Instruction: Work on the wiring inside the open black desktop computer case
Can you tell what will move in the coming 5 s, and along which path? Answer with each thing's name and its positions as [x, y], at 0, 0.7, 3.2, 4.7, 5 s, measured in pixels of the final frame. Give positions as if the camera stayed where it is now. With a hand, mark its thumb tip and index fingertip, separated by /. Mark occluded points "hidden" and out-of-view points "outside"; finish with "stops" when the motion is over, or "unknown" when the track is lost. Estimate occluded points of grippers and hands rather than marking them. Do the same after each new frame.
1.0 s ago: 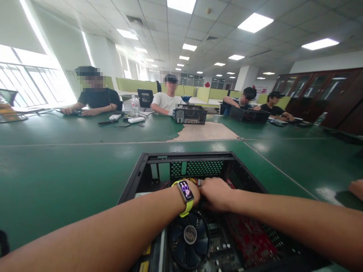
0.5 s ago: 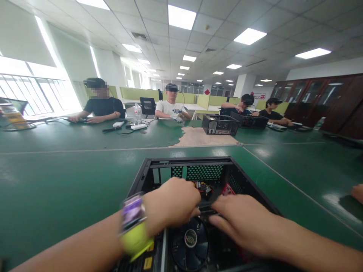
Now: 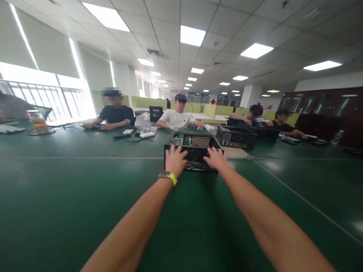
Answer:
black computer case with round fan and red card: [193, 152] [234, 134] stops
left hand: [194, 175]/[191, 171] [172, 238]/[159, 252] [172, 238]/[164, 249] [165, 252]/[170, 254] [170, 248]/[171, 252]

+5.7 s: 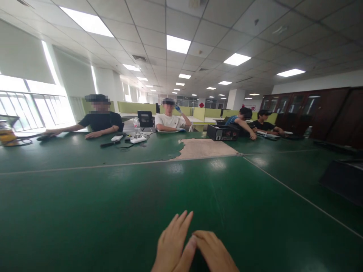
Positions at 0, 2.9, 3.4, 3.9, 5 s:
black computer case with blue motherboard: [345, 181] [345, 181] [345, 181] [212, 180] [178, 137]
CPU heatsink with black fan: hidden [212, 238] [233, 252] hidden hidden
left hand: [192, 237]/[191, 216] [200, 219]/[202, 219] unknown

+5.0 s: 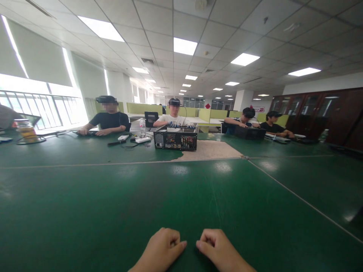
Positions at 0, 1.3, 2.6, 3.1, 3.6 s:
black computer case with round fan: [293, 156] [293, 156] [293, 156] [309, 240] [198, 250]
left hand: [185, 242]/[172, 252] [185, 245]/[176, 256] [187, 239]/[180, 249] [201, 208]/[204, 193] [192, 240]/[192, 243]

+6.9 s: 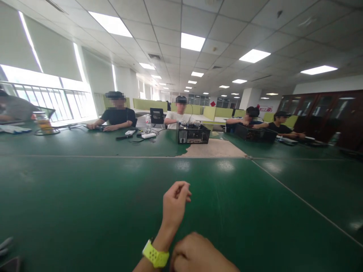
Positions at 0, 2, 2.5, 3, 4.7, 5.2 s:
black computer case with round fan and red card: hidden hidden hidden [299, 230] [198, 228] [189, 157]
right hand: [177, 260]/[169, 270] [198, 240]/[197, 251] [199, 243]/[193, 252] [279, 225]/[271, 218] [209, 215]/[205, 208] [211, 185]/[207, 170]

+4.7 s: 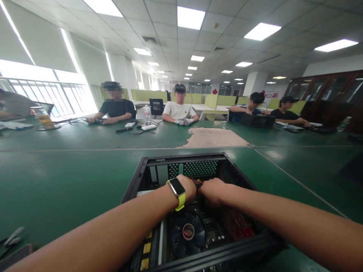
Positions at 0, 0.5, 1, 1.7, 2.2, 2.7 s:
black computer case with round fan and red card: [199, 215] [188, 147] [182, 120] stops
right hand: [209, 203]/[205, 197] [211, 175]/[207, 160] unknown

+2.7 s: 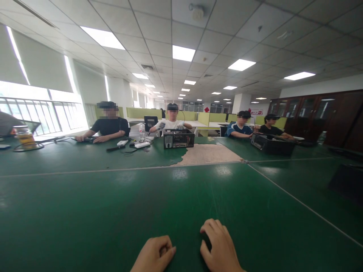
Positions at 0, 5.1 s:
left hand: [176, 248]/[169, 259] [170, 243]/[161, 256]
right hand: [207, 243]/[201, 238] outside

